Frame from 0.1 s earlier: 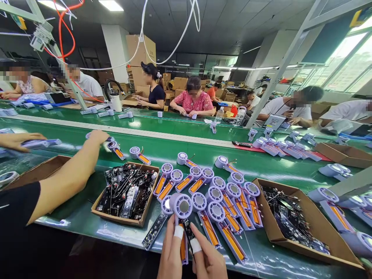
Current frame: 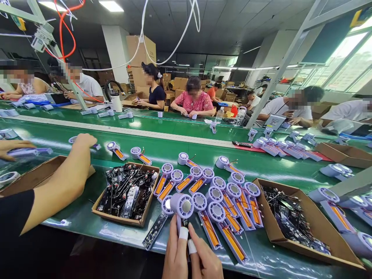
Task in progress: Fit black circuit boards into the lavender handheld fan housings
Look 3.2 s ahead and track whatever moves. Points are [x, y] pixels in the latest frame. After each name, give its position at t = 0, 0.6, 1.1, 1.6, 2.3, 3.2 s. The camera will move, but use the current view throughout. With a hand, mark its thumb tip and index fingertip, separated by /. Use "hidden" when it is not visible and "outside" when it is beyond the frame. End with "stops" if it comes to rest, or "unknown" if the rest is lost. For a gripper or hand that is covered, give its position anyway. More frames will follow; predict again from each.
black circuit board: [187, 236] [187, 245] [190, 232] [188, 229] stops
left hand: [180, 234]/[180, 220] [182, 225]/[180, 216] [154, 246]/[158, 224] [157, 245]/[162, 229] [161, 239]/[166, 222] [161, 237]/[165, 223]
right hand: [195, 246]/[188, 227] [192, 257]/[190, 223] [194, 243]/[193, 221] [188, 243]/[186, 226] [187, 239]/[187, 221] [191, 241]/[186, 220]

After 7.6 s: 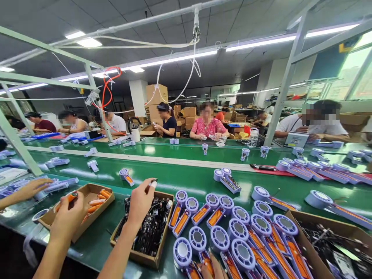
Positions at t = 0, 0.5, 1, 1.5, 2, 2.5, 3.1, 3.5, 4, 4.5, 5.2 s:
lavender handheld fan housing: hidden [192, 266] [190, 271] [192, 269] [187, 278] [186, 278] outside outside outside outside outside
black circuit board: [151, 186] [154, 259] outside outside outside outside outside outside outside outside outside
left hand: [154, 185]/[156, 183] [159, 272]/[151, 258] outside [187, 275]/outside outside outside outside outside outside/[181, 277] outside outside

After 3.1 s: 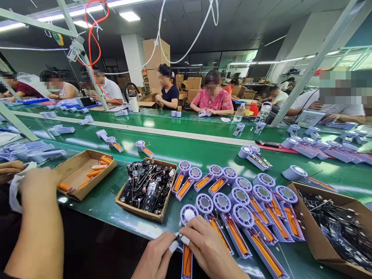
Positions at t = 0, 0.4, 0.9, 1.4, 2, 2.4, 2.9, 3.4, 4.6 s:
black circuit board: [176, 240] [174, 241] [179, 233] [174, 237] [174, 237] [172, 244] [172, 248] [175, 249] [175, 243]
left hand: [174, 244]/[182, 248] [172, 246]/[177, 233] [170, 254]/[182, 231] [172, 250]/[182, 253] [181, 239]/[185, 247] [175, 244]/[174, 230] [177, 251]/[178, 234] [177, 253]/[179, 237] [166, 254]/[179, 233]
right hand: [190, 237]/[178, 238] [206, 235]/[201, 224] [199, 227]/[194, 226] [187, 231]/[183, 230] [187, 250]/[177, 246] [191, 237]/[180, 235] [187, 237]/[179, 239] [189, 239]/[181, 244] [192, 253]/[185, 252]

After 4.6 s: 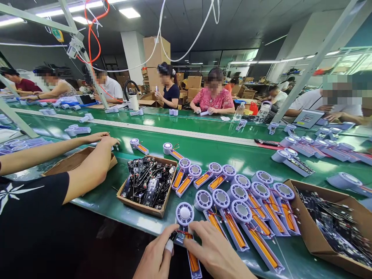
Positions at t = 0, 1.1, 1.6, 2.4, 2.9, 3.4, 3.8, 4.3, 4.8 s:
lavender handheld fan housing: [188, 232] [186, 236] [186, 236] [186, 236] [184, 236] [183, 240] stops
black circuit board: [175, 236] [176, 241] [174, 235] [170, 241] [169, 238] [169, 244] [168, 245] stops
left hand: [167, 247]/[179, 227] [173, 250]/[177, 235] [172, 242]/[179, 234] [174, 241]/[177, 232] [172, 238]/[178, 227] [171, 248]/[179, 229] [173, 246]/[180, 230] [174, 244]/[179, 236] [174, 250]/[179, 239]
right hand: [192, 246]/[185, 244] [189, 235]/[179, 235] [186, 232]/[175, 231] [183, 234]/[176, 236] [182, 233]/[176, 233] [183, 236]/[175, 230] [181, 236]/[176, 234] [181, 239]/[175, 237] [181, 240]/[175, 239]

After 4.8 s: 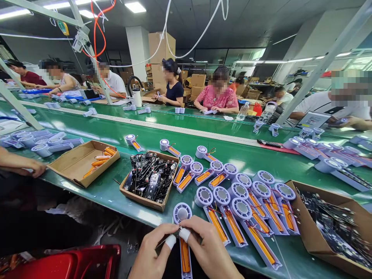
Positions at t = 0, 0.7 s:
black circuit board: [167, 237] [198, 253]
left hand: [175, 241]/[180, 231] [192, 232]/[190, 226]
right hand: [183, 232]/[176, 231] [199, 245]/[195, 233]

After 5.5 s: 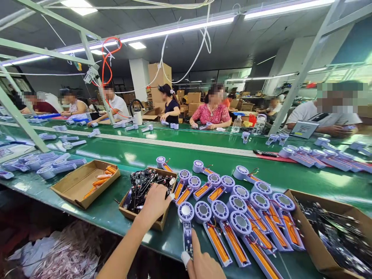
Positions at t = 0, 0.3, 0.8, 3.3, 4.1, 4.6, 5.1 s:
black circuit board: hidden hidden [156, 205] hidden hidden [202, 237] [195, 241]
left hand: [168, 193]/[170, 195] [171, 195]/[171, 199] [156, 212]/[167, 208] unknown

